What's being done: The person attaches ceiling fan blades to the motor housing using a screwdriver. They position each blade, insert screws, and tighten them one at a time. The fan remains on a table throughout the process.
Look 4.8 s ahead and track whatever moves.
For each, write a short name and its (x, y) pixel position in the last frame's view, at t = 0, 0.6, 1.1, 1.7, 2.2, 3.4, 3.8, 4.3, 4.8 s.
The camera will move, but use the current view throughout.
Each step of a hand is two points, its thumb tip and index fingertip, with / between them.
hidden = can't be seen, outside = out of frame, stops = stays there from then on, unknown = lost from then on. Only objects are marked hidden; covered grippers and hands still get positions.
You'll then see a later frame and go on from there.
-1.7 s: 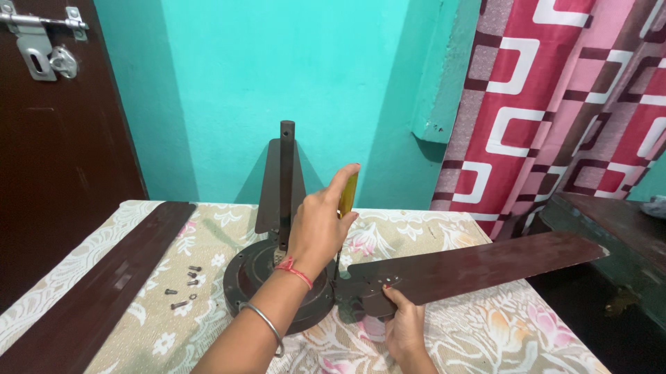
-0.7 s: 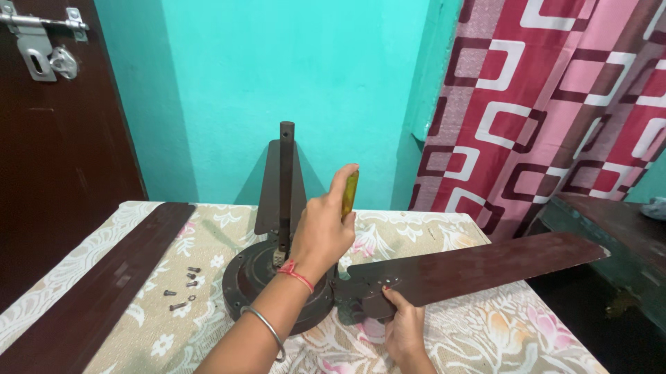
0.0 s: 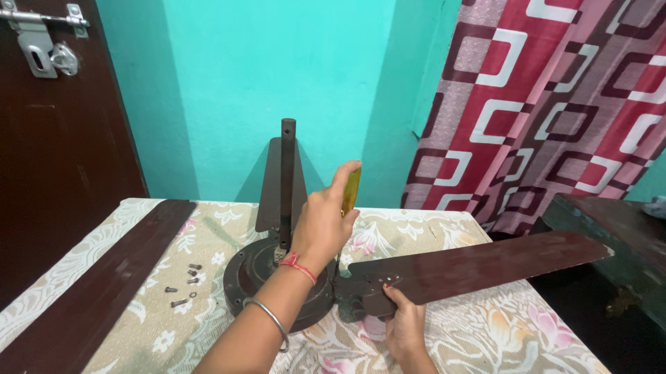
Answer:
left hand: (357, 213)/(355, 161) (361, 211)/(362, 162) (359, 208)/(361, 163) (350, 213)/(356, 162) (361, 199)/(355, 162) (367, 195)/(358, 167) (364, 193)/(359, 166) stops

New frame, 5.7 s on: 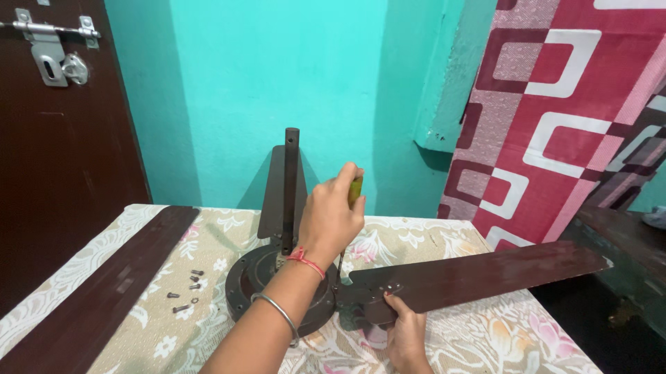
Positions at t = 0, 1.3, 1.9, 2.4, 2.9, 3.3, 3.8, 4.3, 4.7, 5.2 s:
left hand: (364, 196)/(358, 174) (370, 202)/(365, 171) (365, 204)/(361, 171) (361, 218)/(361, 166) (360, 223)/(364, 168) (361, 222)/(360, 165) (357, 223)/(353, 162) (356, 224)/(363, 164) (348, 225)/(359, 163) (358, 225)/(359, 165)

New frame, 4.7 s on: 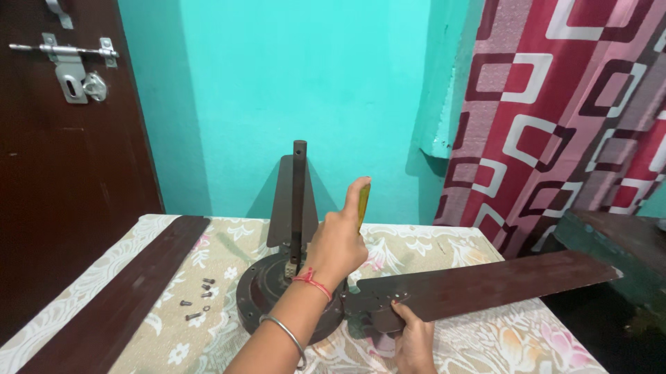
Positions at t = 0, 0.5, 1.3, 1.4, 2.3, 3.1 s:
left hand: (355, 237)/(364, 177) (365, 238)/(364, 179) (358, 235)/(362, 177) (363, 235)/(365, 177) (354, 233)/(360, 175) (368, 237)/(369, 178)

